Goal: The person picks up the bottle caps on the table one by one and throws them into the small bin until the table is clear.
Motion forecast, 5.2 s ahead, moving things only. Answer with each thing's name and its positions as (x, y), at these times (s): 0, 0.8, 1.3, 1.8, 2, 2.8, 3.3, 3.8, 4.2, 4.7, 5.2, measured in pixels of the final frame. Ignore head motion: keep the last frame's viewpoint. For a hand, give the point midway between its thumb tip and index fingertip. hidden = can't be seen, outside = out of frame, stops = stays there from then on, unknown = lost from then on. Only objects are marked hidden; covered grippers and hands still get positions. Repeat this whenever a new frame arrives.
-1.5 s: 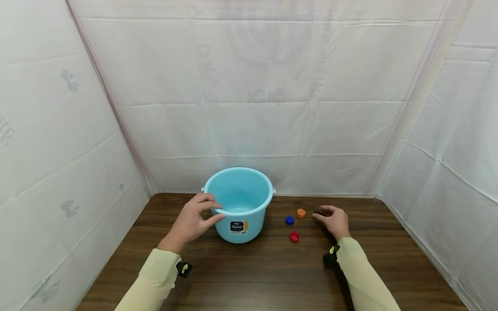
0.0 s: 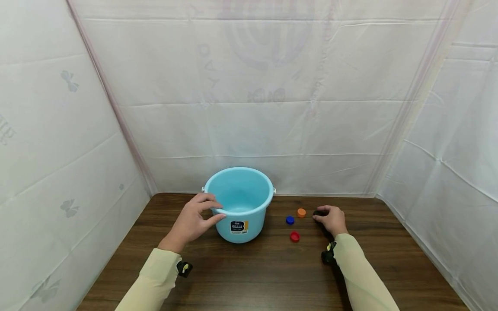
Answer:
black bottle cap: (317, 213) (316, 210) (315, 207) (311, 203) (308, 201) (298, 198) (294, 194) (289, 192) (281, 192) (273, 191) (266, 188)
right hand: (310, 214) (310, 211) (309, 207) (304, 204) (301, 202) (290, 199) (286, 196) (281, 194) (273, 195) (264, 192) (257, 190)

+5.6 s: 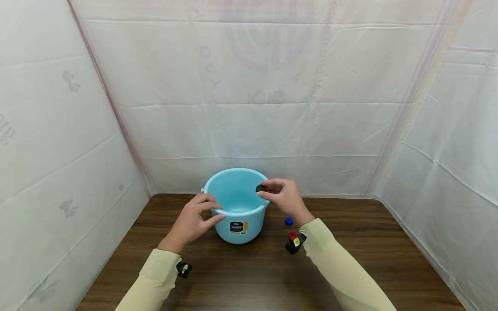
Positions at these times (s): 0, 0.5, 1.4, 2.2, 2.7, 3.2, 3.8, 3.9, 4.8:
right hand: (252, 190) (249, 189) (248, 188) (250, 186) (257, 185) (268, 186) (278, 190) (280, 191) (288, 202)

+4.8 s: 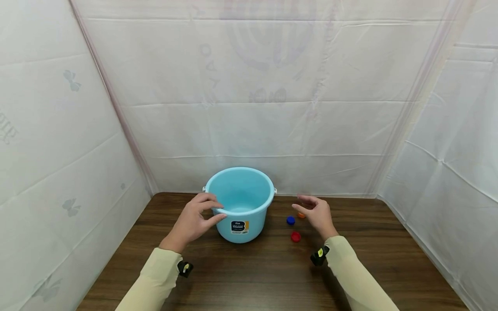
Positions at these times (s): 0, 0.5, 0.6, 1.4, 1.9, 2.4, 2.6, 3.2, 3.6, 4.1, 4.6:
right hand: (289, 202) (293, 206) (293, 207) (295, 212) (296, 213) (296, 214) (296, 214) (296, 213) (296, 214) (296, 213) (295, 210)

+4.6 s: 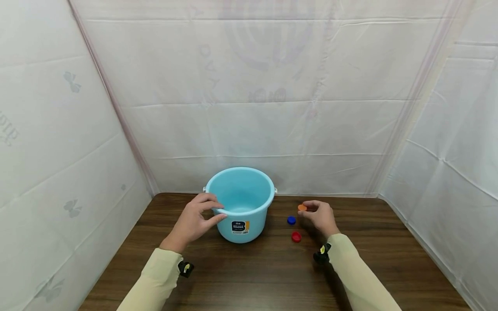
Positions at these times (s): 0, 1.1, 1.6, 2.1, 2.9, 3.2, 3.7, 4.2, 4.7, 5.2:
orange bottle cap: (302, 207) (293, 199) (285, 194) (278, 188) (263, 186) (260, 185) (257, 185) (256, 186) hidden hidden
right hand: (295, 209) (285, 201) (278, 196) (269, 190) (255, 188) (252, 187) (250, 187) (249, 187) (251, 186) (258, 186)

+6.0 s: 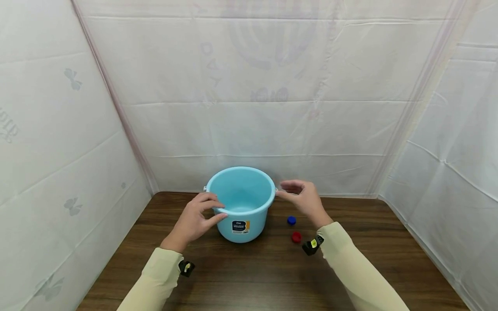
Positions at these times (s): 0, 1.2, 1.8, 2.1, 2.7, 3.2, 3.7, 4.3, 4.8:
right hand: (272, 190) (280, 208) (283, 214) (283, 217) (284, 220) (284, 221) (285, 221) (285, 221) (289, 219)

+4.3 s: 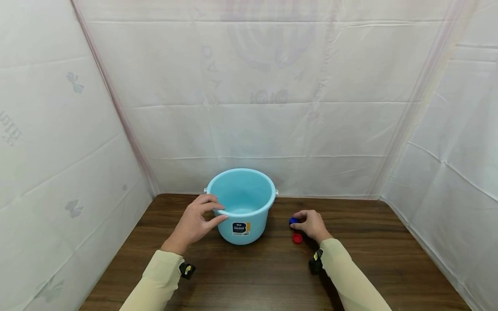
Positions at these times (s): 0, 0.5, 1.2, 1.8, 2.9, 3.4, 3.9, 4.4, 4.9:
blue bottle cap: (293, 221) (297, 219) (296, 213) (294, 208) (286, 197) (278, 194) (270, 192) (263, 189) (260, 186)
right hand: (286, 222) (289, 220) (288, 216) (287, 211) (278, 200) (270, 197) (262, 194) (254, 191) (252, 189)

